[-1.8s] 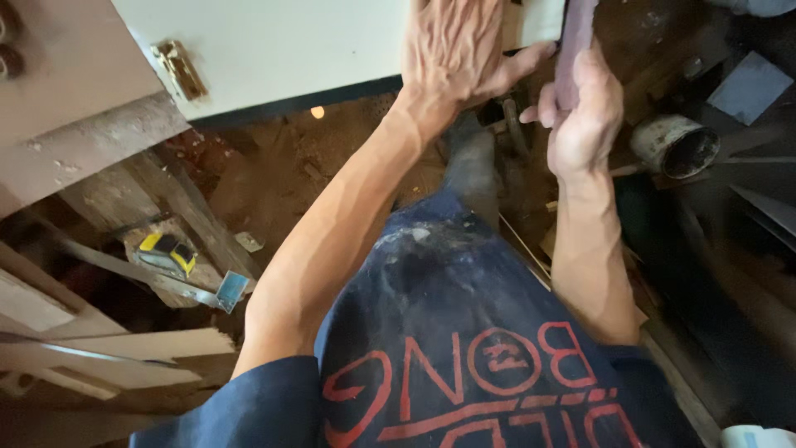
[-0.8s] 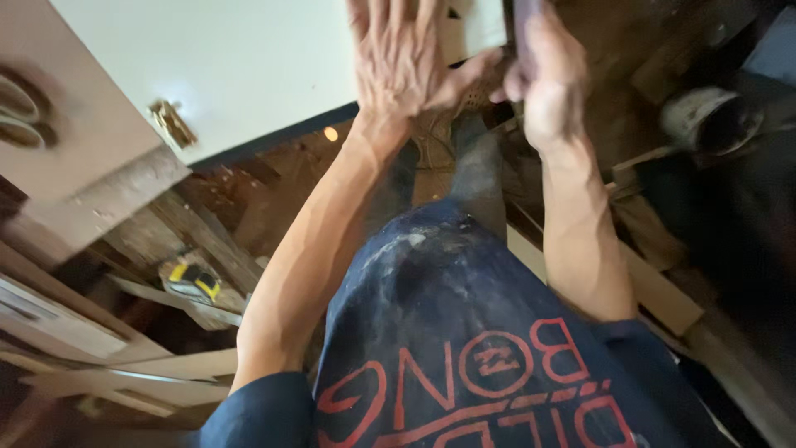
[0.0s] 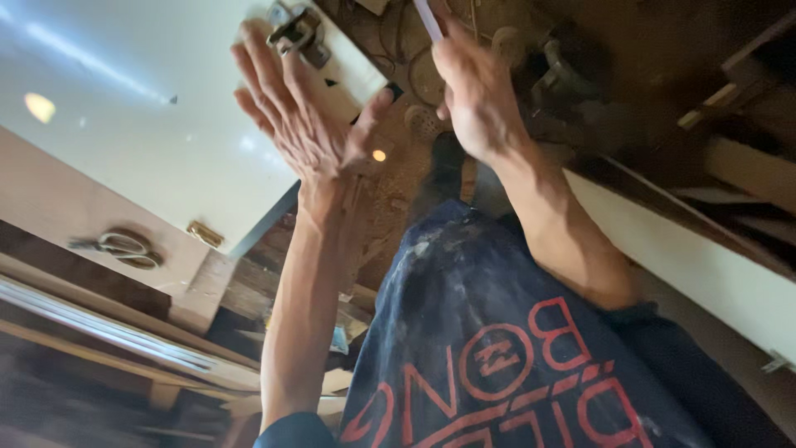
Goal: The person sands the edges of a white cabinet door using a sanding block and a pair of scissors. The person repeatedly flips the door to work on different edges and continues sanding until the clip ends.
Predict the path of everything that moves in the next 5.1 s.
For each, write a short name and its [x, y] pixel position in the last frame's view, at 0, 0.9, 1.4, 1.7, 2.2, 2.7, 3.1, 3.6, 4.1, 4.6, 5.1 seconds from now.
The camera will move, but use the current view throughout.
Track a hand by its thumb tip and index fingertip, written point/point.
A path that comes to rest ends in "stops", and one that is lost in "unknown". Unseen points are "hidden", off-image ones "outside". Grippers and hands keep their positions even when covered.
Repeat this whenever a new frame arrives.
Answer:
flat maroon sanding block: [434, 22] [398, 12] [402, 39] [445, 2] [396, 7] [389, 14] [386, 5] [401, 26] [415, 30] [415, 33] [406, 27]
left hand: [386, 99]/[283, 37] [383, 92]/[286, 29] [384, 87]/[285, 22] [386, 88]/[284, 19] [391, 85]/[286, 15] [392, 81]/[292, 21] [398, 75]/[291, 16] [392, 81]/[288, 18] [390, 87]/[288, 21] [389, 88]/[286, 23] [391, 81]/[287, 16]
right hand: [421, 65]/[414, 63] [431, 45]/[409, 45] [424, 79]/[414, 37] [467, 53]/[444, 21] [422, 73]/[423, 25] [415, 68]/[414, 25] [418, 54]/[411, 26] [422, 81]/[421, 32] [429, 66]/[416, 36] [435, 72]/[430, 53] [441, 57]/[415, 43]

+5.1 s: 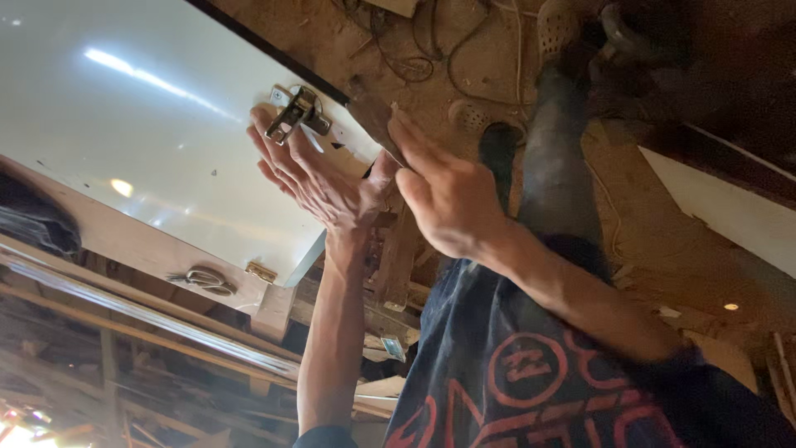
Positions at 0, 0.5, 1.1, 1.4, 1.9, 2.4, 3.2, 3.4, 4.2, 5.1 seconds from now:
flat maroon sanding block: [379, 127] [390, 129] [377, 129] [406, 92] [403, 110] [391, 124] [395, 83] [436, 95] [375, 116] [371, 117]
right hand: [410, 154]/[394, 131] [428, 163]/[415, 122] [408, 162]/[400, 123] [427, 140]/[419, 135] [425, 148]/[425, 162] [417, 156]/[410, 129] [430, 120]/[427, 121] [470, 132]/[448, 102] [407, 157]/[396, 109] [403, 154]/[399, 137]

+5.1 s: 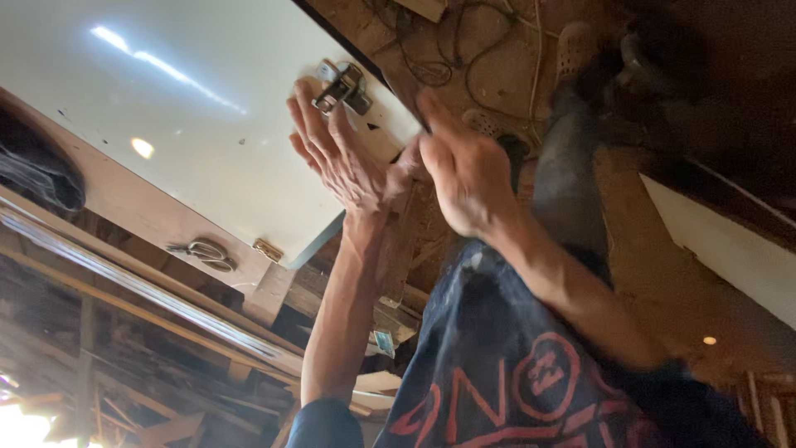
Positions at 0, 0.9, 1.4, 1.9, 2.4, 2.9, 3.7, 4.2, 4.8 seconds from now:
flat maroon sanding block: [409, 100] [507, 49] [484, 47] [406, 114] [401, 118] [391, 119] [400, 120] [470, 111] [481, 84]
left hand: [417, 143]/[332, 96] [409, 144]/[315, 107] [389, 133]/[312, 107] [407, 154]/[330, 115] [405, 146]/[315, 117] [409, 143]/[329, 102] [403, 143]/[332, 100] [400, 132]/[306, 120] [384, 165]/[318, 133]
right hand: [438, 138]/[432, 124] [531, 72]/[505, 54] [512, 75]/[475, 73] [431, 150]/[422, 114] [426, 145]/[423, 148] [409, 146]/[400, 113] [414, 139]/[407, 102] [485, 120]/[469, 103] [500, 81]/[483, 76]

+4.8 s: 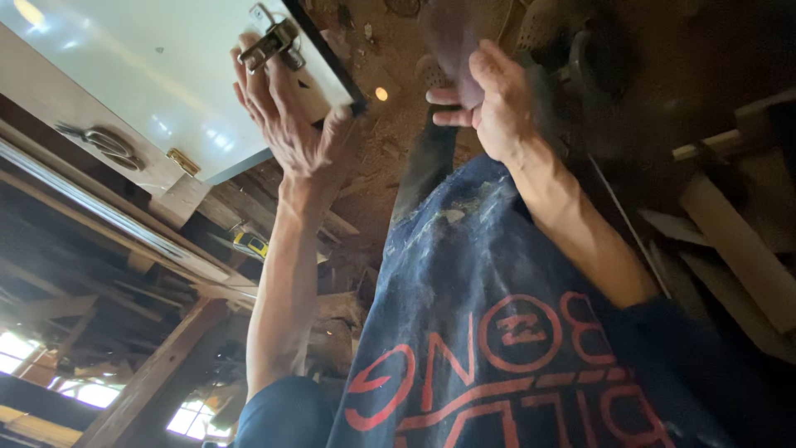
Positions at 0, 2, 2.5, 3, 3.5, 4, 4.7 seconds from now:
flat maroon sanding block: [459, 52] [450, 88] [449, 88] [449, 86] [450, 88] [448, 79] [429, 52]
right hand: [479, 53]/[462, 44] [455, 57]/[442, 89] [454, 64]/[441, 93] [458, 61]/[440, 84] [456, 59]/[440, 82] [455, 57]/[441, 71] [447, 57]/[431, 61]

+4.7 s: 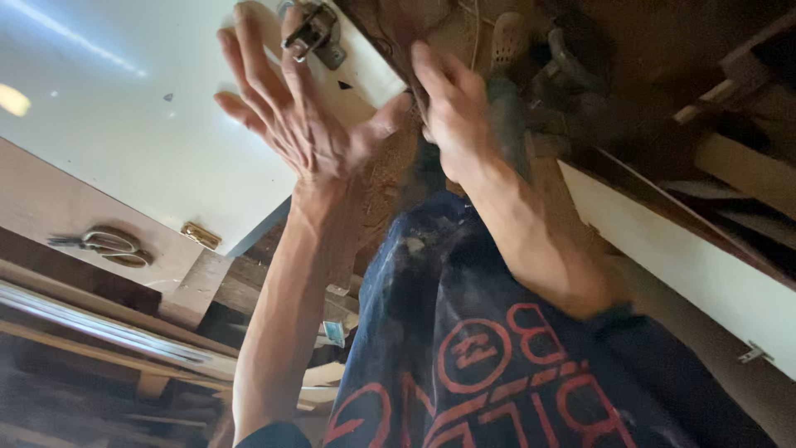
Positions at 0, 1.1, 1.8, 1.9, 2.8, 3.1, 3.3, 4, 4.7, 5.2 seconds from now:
flat maroon sanding block: [408, 55] [398, 26] [427, 55] [419, 31] [425, 26] [473, 25] [461, 20] [428, 16] [412, 16] [409, 16]
left hand: [409, 99]/[294, 16] [412, 96]/outside [409, 91]/outside [408, 93]/outside [406, 101]/outside [398, 91]/outside [398, 66]/[272, 26] [393, 99]/[291, 14] stops
right hand: [429, 53]/[411, 65] [415, 17]/[406, 30] [440, 44]/[416, 75] [424, 17]/[403, 48] [433, 21]/[410, 44] [482, 11]/[455, 35] [467, 10]/[445, 38] [433, 3]/[411, 36] [418, 2]/[398, 41] [425, 7]/[402, 44]

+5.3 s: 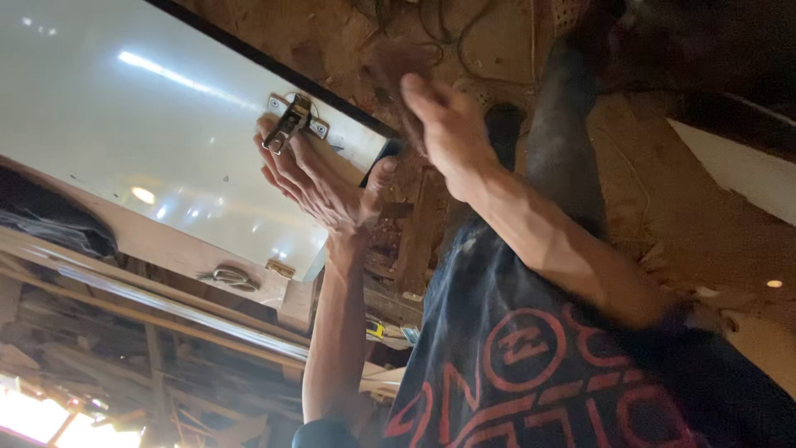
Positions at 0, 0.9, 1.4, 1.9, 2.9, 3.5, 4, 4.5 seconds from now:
flat maroon sanding block: [407, 96] [404, 91] [411, 98] [408, 106] [400, 121] [390, 100] [393, 87] [410, 88]
right hand: [406, 88]/[397, 114] [402, 84]/[394, 109] [409, 94]/[402, 118] [409, 100]/[398, 116] [404, 118]/[397, 125] [390, 89]/[399, 84] [390, 75]/[393, 73] [408, 79]/[410, 73]

